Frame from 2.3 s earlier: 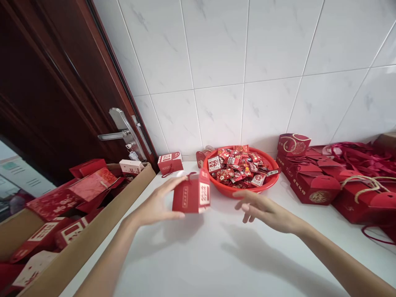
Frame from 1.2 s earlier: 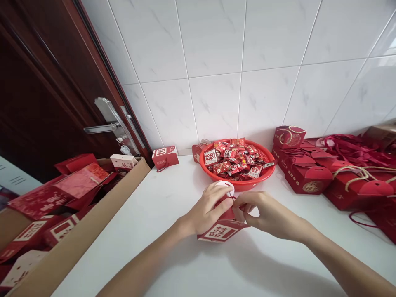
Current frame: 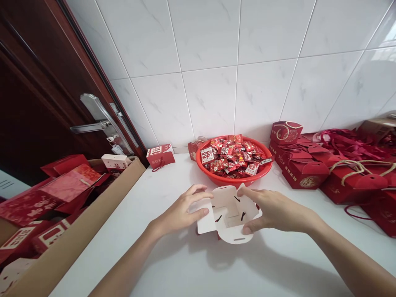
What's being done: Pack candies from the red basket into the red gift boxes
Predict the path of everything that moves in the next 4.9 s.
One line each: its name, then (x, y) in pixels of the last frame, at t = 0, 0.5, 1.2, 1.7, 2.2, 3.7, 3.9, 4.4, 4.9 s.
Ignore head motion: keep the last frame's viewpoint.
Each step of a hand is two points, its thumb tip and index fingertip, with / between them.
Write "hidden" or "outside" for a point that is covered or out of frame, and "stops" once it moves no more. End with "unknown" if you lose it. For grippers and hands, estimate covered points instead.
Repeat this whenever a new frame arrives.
left hand: (208, 209)/(216, 200) (212, 210)/(217, 187) (229, 159)/(234, 155) (230, 160)/(235, 153) (238, 161)/(240, 156) (213, 141)/(214, 138) (213, 147)/(214, 137) (232, 144)/(229, 132) (228, 162)/(230, 160)
right hand: (243, 230)/(239, 203) (247, 216)/(244, 194) (239, 158)/(243, 153) (241, 149)/(250, 148) (244, 144)/(247, 142) (245, 146)/(243, 142) (244, 146)/(243, 142) (238, 144)/(237, 145) (243, 145)/(243, 144)

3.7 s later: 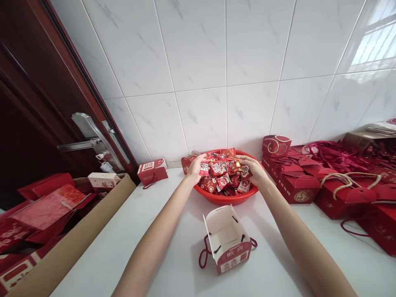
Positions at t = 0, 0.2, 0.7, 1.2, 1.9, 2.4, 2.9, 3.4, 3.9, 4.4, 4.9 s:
red and white candy packets: hidden hidden hidden hidden (219, 168) (221, 179) (220, 200) (208, 183) (210, 186) (214, 191) (216, 246)
handful of red wrapped candies: (245, 170) (244, 171) (240, 173) (243, 171) (246, 164) (234, 169) (219, 175) (229, 193) (228, 190) (231, 191) (224, 214)
left hand: (206, 157)/(208, 153) (206, 163)/(207, 153) (224, 160)/(221, 148) (221, 179)/(223, 176) (219, 168)/(221, 170) (216, 171)/(216, 185) (225, 190)/(228, 188) (218, 183)/(219, 175) (220, 187)/(220, 180) (218, 190)/(219, 174) (214, 221)/(212, 224)
right hand: (237, 162)/(236, 157) (237, 162)/(235, 158) (230, 161)/(229, 161) (235, 161)/(236, 160) (241, 155)/(242, 156) (232, 168)/(233, 164) (224, 175)/(226, 171) (237, 196)/(230, 186) (236, 192)/(231, 185) (238, 191)/(235, 185) (233, 216)/(226, 213)

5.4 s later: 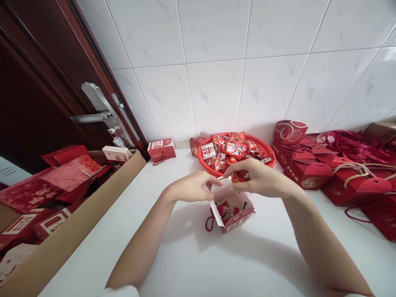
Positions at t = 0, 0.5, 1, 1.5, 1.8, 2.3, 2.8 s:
red gift box with cord handles: (233, 208) (232, 210) (229, 211) (230, 213) (231, 214) stops
handful of red wrapped candies: (241, 176) (232, 213) (232, 213) (232, 213) hidden hidden hidden
left hand: (212, 197)/(227, 195) (212, 197)/(218, 195) (210, 200)/(222, 190) (218, 209)/(225, 187) (226, 201)/(231, 176) (231, 207)/(233, 196) (232, 208)/(231, 189)
right hand: (229, 186)/(223, 183) (224, 173)/(212, 174) (233, 188)/(225, 188) (246, 219)/(254, 223) (241, 215)/(239, 212) (239, 204)/(237, 194) (259, 190)/(265, 196)

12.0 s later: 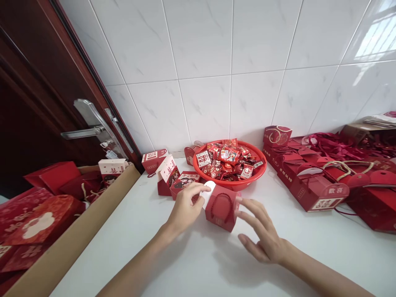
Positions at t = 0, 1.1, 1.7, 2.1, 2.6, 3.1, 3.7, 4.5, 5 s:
red double-happiness gift box: (222, 207) (226, 218) (225, 227) (228, 214) stops
left hand: (202, 196)/(212, 191) (221, 210)/(213, 209) (211, 243)/(212, 192) (207, 211)/(210, 184) (218, 179)/(219, 176) (232, 164)/(226, 152) (228, 157)/(223, 156) (225, 154)/(219, 159) (222, 154)/(217, 158)
right hand: (242, 234)/(235, 210) (243, 223)/(234, 223) (238, 227)/(239, 204) (250, 178)/(248, 176) (239, 177)/(233, 171) (228, 153)/(231, 159) (233, 149)/(233, 154) (241, 143)/(240, 148) (239, 156)/(244, 155)

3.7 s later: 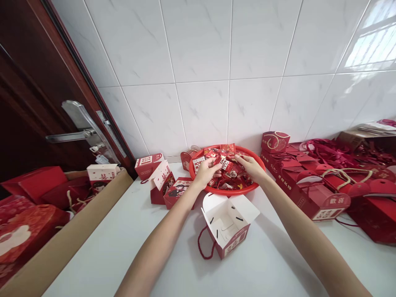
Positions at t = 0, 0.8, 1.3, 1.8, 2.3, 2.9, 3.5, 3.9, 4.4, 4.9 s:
red double-happiness gift box: (228, 225) (228, 225) (228, 225) (228, 225) (228, 225) (228, 225) (228, 228) (228, 228) (221, 236) (224, 237)
red wrapped candies: (220, 163) (219, 166) (217, 165) (213, 167) (214, 174) (212, 190) (220, 232) (220, 232) (220, 232) hidden
handful of red wrapped candies: hidden (245, 166) (251, 164) (242, 173) (260, 166) (245, 187) (238, 189) (223, 243) (223, 243) hidden
left hand: (226, 164)/(221, 162) (223, 161)/(216, 166) (220, 160)/(215, 165) (213, 158)/(215, 158) (218, 165)/(220, 157) (215, 192)/(223, 183) (212, 217)/(215, 202) (208, 224)/(211, 206) (199, 261)/(215, 213) (219, 235)/(224, 195)
right hand: (231, 156)/(231, 160) (239, 150)/(238, 154) (238, 164)/(242, 162) (232, 183)/(237, 180) (241, 165)/(241, 162) (233, 193)/(229, 194) (218, 189)/(221, 192) (230, 184)/(235, 189) (242, 231)/(244, 223) unknown

